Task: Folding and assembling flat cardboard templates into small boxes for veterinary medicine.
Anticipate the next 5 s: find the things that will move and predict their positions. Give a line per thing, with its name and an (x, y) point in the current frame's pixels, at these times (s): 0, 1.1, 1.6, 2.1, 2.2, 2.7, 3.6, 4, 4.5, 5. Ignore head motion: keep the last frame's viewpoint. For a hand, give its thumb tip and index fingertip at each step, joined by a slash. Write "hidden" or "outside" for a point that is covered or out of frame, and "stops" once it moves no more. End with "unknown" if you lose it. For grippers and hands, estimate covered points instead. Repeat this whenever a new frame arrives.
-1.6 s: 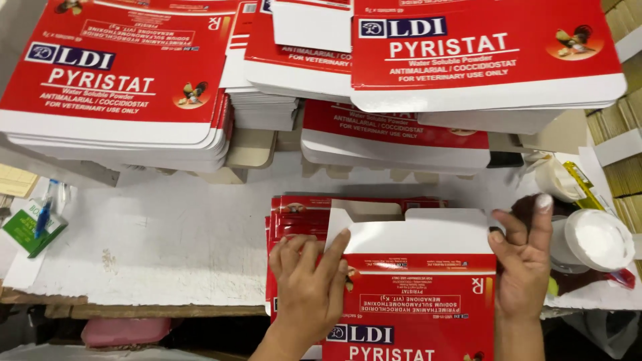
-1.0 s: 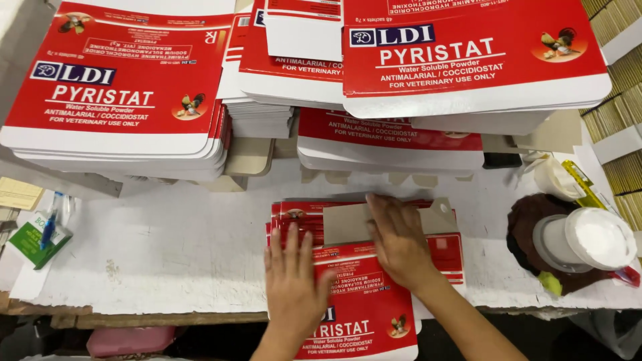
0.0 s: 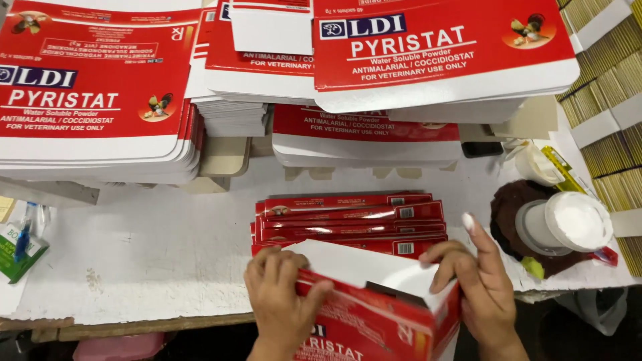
red and white Pyristat carton: (366, 316) (295, 309) (295, 309) (295, 309) (295, 309) (295, 309) (295, 309) (295, 309) hidden hidden
red and white Pyristat carton: (411, 35) (405, 23) (408, 15) (393, 265) (423, 277) (439, 315) (424, 313) (432, 319) (373, 309) (354, 292)
left hand: (328, 278)/(301, 256) (370, 288)/(357, 250) (368, 287)/(355, 250) (279, 273)/(317, 257) (291, 267)/(314, 258) (364, 293)/(341, 247) (340, 271)/(325, 252) (323, 289)/(317, 280) (308, 285)/(303, 267) (289, 263)/(277, 239)
right hand: (465, 256)/(466, 214) (431, 106)/outside (395, 101)/(373, 1) (449, 356)/(468, 315) (442, 338)/(463, 288) (476, 273)/(553, 254) unknown

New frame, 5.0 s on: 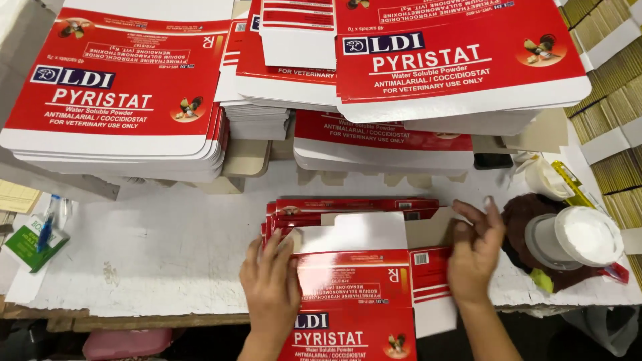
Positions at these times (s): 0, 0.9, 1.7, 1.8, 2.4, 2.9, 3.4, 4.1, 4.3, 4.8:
red and white Pyristat carton: (361, 296) (368, 303) (355, 300) (356, 301) (361, 296) (361, 298) (366, 298) (395, 299) (376, 310) (357, 300)
left hand: (298, 265)/(286, 242) (330, 290)/(283, 248) (324, 286)/(279, 249) (323, 287)/(279, 250) (328, 286)/(282, 249) (329, 288)/(283, 251) (325, 285)/(279, 252) (330, 272)/(330, 246) (307, 273)/(309, 274) (335, 274)/(290, 236)
right hand: (455, 229)/(479, 201) (468, 278)/(543, 239) (543, 263)/(569, 243) (552, 263)/(582, 241) (440, 259)/(455, 221) (398, 270)/(405, 236) (322, 276)/(311, 253) (481, 254)/(523, 213) (442, 256)/(448, 221) (365, 257)/(366, 231)

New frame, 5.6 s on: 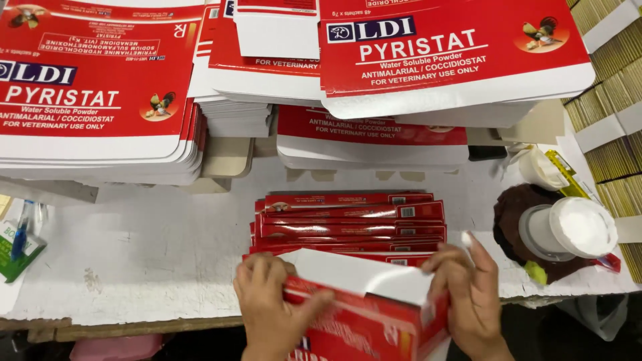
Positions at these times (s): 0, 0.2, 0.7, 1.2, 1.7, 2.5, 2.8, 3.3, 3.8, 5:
red and white Pyristat carton: (356, 316) (343, 295) (342, 295) (342, 295) (342, 295) (342, 295) (342, 295) hidden hidden hidden
red and white Pyristat carton: (421, 38) (421, 38) (421, 38) (404, 15) (386, 275) (440, 316) (370, 305) (345, 308) (354, 307) (359, 299)
left hand: (336, 295)/(297, 266) (323, 254)/(281, 231) (358, 288)/(346, 253) (356, 283)/(344, 249) (274, 250)/(300, 246) (341, 270)/(313, 237) (304, 292)/(299, 245) (289, 287)/(284, 269) (325, 291)/(284, 252) (319, 288)/(270, 257)
right hand: (453, 270)/(463, 230) (419, 231)/(434, 205) (407, 128)/(421, 44) (410, 93)/outside (496, 322)/(523, 293) unknown

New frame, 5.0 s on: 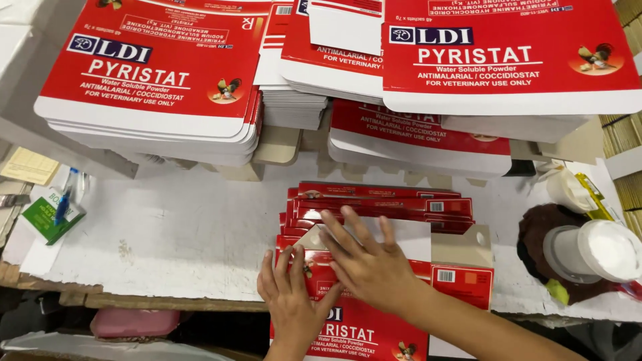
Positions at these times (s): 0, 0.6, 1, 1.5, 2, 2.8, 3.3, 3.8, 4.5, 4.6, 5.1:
red and white Pyristat carton: (381, 299) (402, 309) (401, 312) (370, 292) (384, 303) (378, 290) (334, 298) (334, 298) (334, 298) (334, 298) hidden
red and white Pyristat carton: (480, 42) (480, 42) (480, 42) (480, 42) (480, 42) (480, 42) (480, 42) (411, 274) (461, 323) (464, 318) (379, 307)
left hand: (340, 285)/(298, 249) (322, 294)/(317, 267) (324, 276)/(327, 273) (343, 268)/(301, 228) (347, 282)/(290, 233) (366, 270)/(325, 222) (371, 277)/(371, 247) (305, 256)/(327, 251) (354, 265)/(331, 249) (335, 261)/(323, 256) (315, 292)/(312, 269)
right hand: (333, 262)/(325, 229) (486, 268)/(557, 229) (464, 272)/(474, 236) (372, 241)/(371, 213) (499, 271)/(539, 243) (446, 239)/(479, 211) (465, 115)/(472, 36) (461, 334)/(492, 308) (617, 345)/(602, 259) (557, 338)/(554, 250) (475, 264)/(471, 241)

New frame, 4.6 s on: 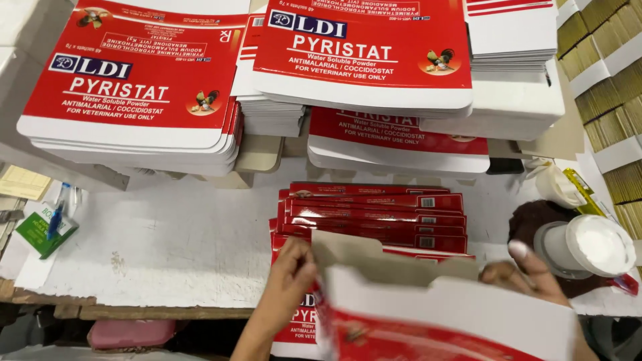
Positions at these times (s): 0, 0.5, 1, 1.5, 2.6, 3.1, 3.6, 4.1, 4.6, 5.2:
red and white Pyristat carton: (441, 321) (362, 312) (370, 301) (376, 296) (385, 300) (380, 290) (371, 296) (359, 305) (401, 303) (407, 306)
left hand: (322, 267)/(312, 263) (305, 299)/(302, 275) (334, 289)/(299, 239) (331, 284)/(286, 247) (333, 299)/(288, 255) (343, 296)/(292, 251) (344, 294)/(292, 252) (341, 294)/(292, 265) (327, 288)/(328, 260) (328, 285)/(332, 270)
right hand: (541, 336)/(535, 247) (460, 264)/(456, 241) (448, 276)/(513, 219) (451, 289)/(496, 229) (555, 269)/(578, 252) (455, 266)/(464, 243) (350, 294)/(348, 249) (395, 282)/(404, 252) (485, 275)/(528, 236) (476, 302)/(546, 255)

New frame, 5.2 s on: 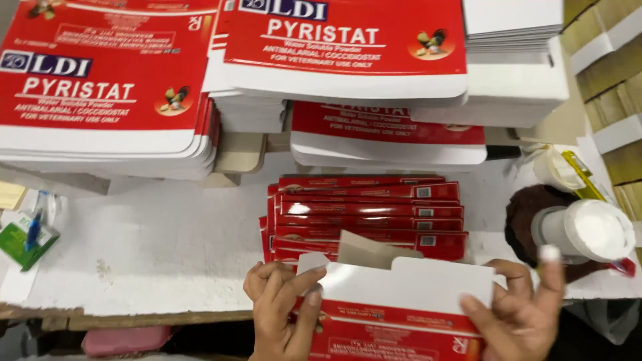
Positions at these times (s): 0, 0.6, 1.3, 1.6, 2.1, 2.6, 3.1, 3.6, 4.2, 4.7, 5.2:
red and white Pyristat carton: (396, 326) (395, 322) (364, 291) (354, 307) (375, 319) (352, 307) (349, 314) (354, 326) (350, 336) hidden hidden
stack of folded red cartons: (363, 223) (363, 223) (363, 223) (363, 223) (363, 223) (363, 223) (355, 254) (366, 297) (370, 312) (378, 305) (367, 297)
left hand: (316, 292)/(320, 274) (326, 300)/(321, 292) (342, 284)/(300, 238) (336, 294)/(303, 236) (349, 311)/(311, 264) (349, 286)/(313, 245) (383, 201)/(350, 177) (371, 349)/(355, 254) (353, 335)/(351, 274) (338, 324)/(314, 255) (341, 296)/(374, 227)
right hand: (473, 301)/(545, 249) (468, 300)/(490, 257) (369, 238)/(379, 204) (377, 318)/(379, 290) (493, 294)/(499, 247) (419, 253)/(455, 223) (414, 271)/(479, 224) (430, 295)/(484, 229) (544, 343)/(559, 248) (429, 291)/(509, 232) unknown

